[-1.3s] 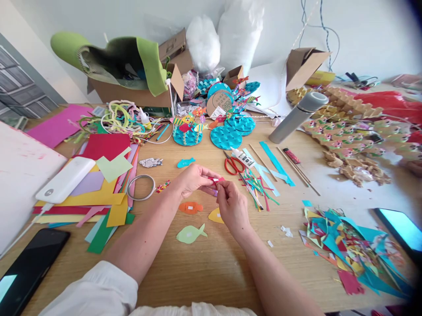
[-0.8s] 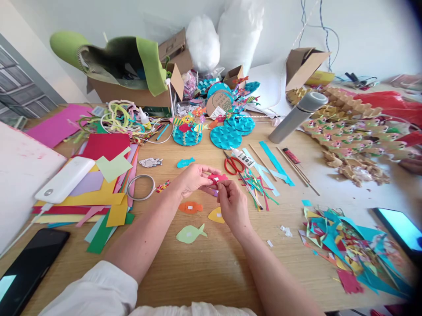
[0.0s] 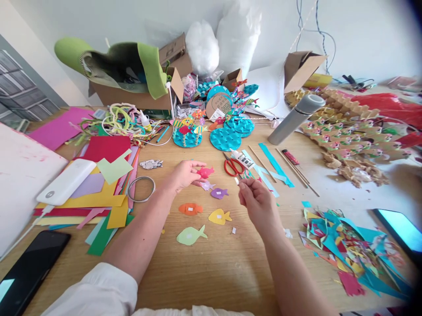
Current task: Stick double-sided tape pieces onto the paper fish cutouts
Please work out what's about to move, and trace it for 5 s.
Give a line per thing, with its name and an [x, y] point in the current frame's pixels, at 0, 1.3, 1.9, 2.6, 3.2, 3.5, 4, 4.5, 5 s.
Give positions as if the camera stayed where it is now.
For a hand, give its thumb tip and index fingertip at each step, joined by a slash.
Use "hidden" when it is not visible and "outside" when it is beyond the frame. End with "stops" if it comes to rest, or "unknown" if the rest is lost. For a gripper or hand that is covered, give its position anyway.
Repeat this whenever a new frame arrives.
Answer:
red paper fish: [205, 172] [204, 157] [199, 154] stops
small lavender paper fish: [206, 185] [206, 185] [206, 185] [207, 185] [212, 173] [217, 178] [218, 182] stops
left hand: [205, 179]/[208, 167] [182, 155]/[178, 146] [184, 156]/[183, 148] [203, 185]/[204, 183] [210, 175]/[212, 171] [215, 178]/[216, 178] [219, 181]/[217, 182] [220, 184]/[226, 175] [223, 184]/[227, 181]
right hand: [240, 183]/[238, 187] [212, 156]/[210, 160] [208, 151]/[213, 152] [223, 182]/[221, 183] [234, 184]/[234, 174] [223, 193]/[221, 195] [223, 193]/[219, 190] stops

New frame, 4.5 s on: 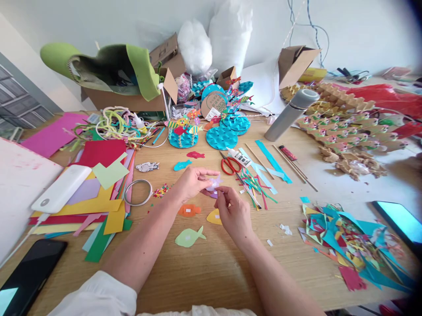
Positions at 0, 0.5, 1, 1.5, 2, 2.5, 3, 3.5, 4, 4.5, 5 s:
small lavender paper fish: [214, 184] [214, 184] [214, 185] [214, 185] [214, 186] [214, 187] [214, 187] [214, 188] [215, 188] [216, 187] [183, 158]
left hand: [216, 184]/[221, 175] [219, 184]/[223, 180] [218, 186]/[221, 182] [218, 186]/[222, 183] [220, 191]/[221, 183] [217, 191]/[220, 185] [218, 192]/[219, 184] [220, 193]/[220, 185] [217, 193]/[220, 183] [218, 193]/[216, 182] [185, 162]/[182, 157]
right hand: [219, 193]/[214, 192] [219, 193]/[215, 191] [219, 193]/[214, 192] [219, 193]/[215, 193] [220, 192]/[216, 192] [220, 192]/[216, 193] [220, 192]/[216, 194] [221, 190]/[218, 194] [222, 188]/[219, 192] [226, 186]/[223, 190] [235, 183]/[232, 187]

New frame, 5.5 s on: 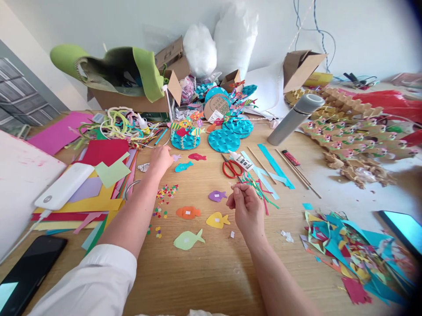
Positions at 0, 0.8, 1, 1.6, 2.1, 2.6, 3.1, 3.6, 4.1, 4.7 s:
purple paper fish: [217, 196] [217, 196] [217, 196] [218, 199] [220, 198] [220, 189] stops
white tape backing piece: [217, 196] [217, 196] [217, 196] [217, 197] [219, 194] [221, 191] [224, 188] [215, 186] stops
left hand: [175, 158]/[175, 152] [226, 195]/[228, 197] [234, 228]/[243, 235] [212, 199]/[214, 198] [207, 197]/[212, 200] [207, 190]/[211, 190] [214, 187]/[218, 180] [218, 183]/[215, 185] [219, 188]/[219, 186] [219, 188]/[221, 187]
right hand: [235, 187]/[232, 190] [248, 185]/[244, 187] [258, 183]/[254, 186] [238, 185]/[236, 189] [232, 188]/[232, 193] [234, 185]/[233, 187] [228, 187]/[227, 190] [233, 191]/[227, 193] [226, 194]/[220, 195] [223, 195]/[218, 195]

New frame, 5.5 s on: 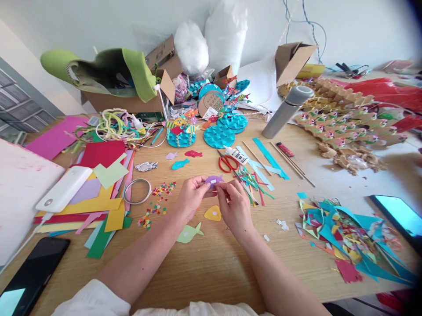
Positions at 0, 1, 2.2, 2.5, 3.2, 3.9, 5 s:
left hand: [216, 184]/[218, 183] [217, 185]/[219, 173] [217, 186]/[220, 176] [217, 187]/[220, 177] [216, 189]/[218, 177] [216, 188]/[218, 176] [212, 184]/[208, 176]
right hand: [220, 188]/[214, 187] [220, 188]/[215, 190] [220, 187]/[216, 192] [220, 187]/[216, 192] [218, 187]/[215, 191] [217, 187]/[215, 190] [224, 182]/[223, 185]

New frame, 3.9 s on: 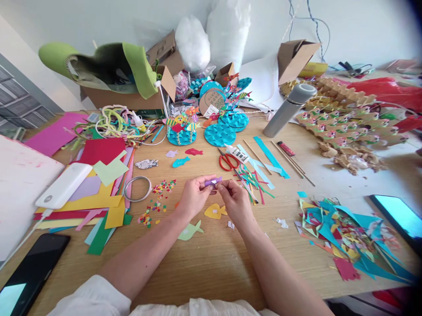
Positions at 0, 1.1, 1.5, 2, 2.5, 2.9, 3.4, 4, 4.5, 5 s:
purple paper fish: [212, 182] [209, 180] [195, 166] [197, 162] [201, 166] stops
white tape backing piece: [214, 182] [221, 178] [222, 178] [220, 179] [219, 179] [218, 180] [228, 201] [241, 231] stops
left hand: [216, 186]/[219, 174] [212, 182]/[209, 174] [194, 165]/[192, 164] [196, 162]/[198, 162] [195, 162]/[198, 165] [216, 178]/[218, 174] [219, 194]/[221, 196] [221, 219]/[222, 219] [207, 215]/[208, 214] [208, 215]/[207, 214]
right hand: [218, 185]/[215, 189] [225, 180]/[224, 183] [225, 179]/[224, 184] [223, 180]/[221, 184] [222, 180]/[221, 185] [221, 182]/[219, 186] [241, 174]/[240, 178] [232, 180]/[230, 184] [223, 195]/[220, 199] [216, 197]/[216, 202]

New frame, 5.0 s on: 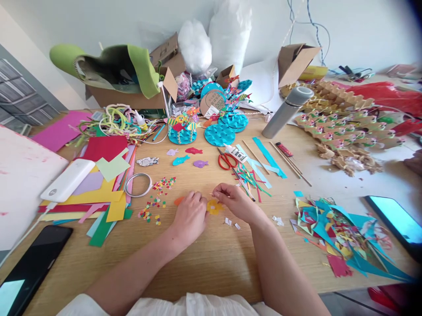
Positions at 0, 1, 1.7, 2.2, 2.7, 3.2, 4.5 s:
yellow paper fish: [213, 206] [213, 195] [203, 182] [204, 183] stops
left hand: [206, 211]/[205, 211] [210, 197]/[209, 189] [203, 185]/[196, 167] [203, 186]/[204, 177] [204, 187]/[205, 178] [207, 187]/[206, 179] [208, 190]/[204, 182]
right hand: [214, 194]/[214, 199] [218, 186]/[217, 190] [211, 188]/[207, 191] [209, 189]/[205, 193] stops

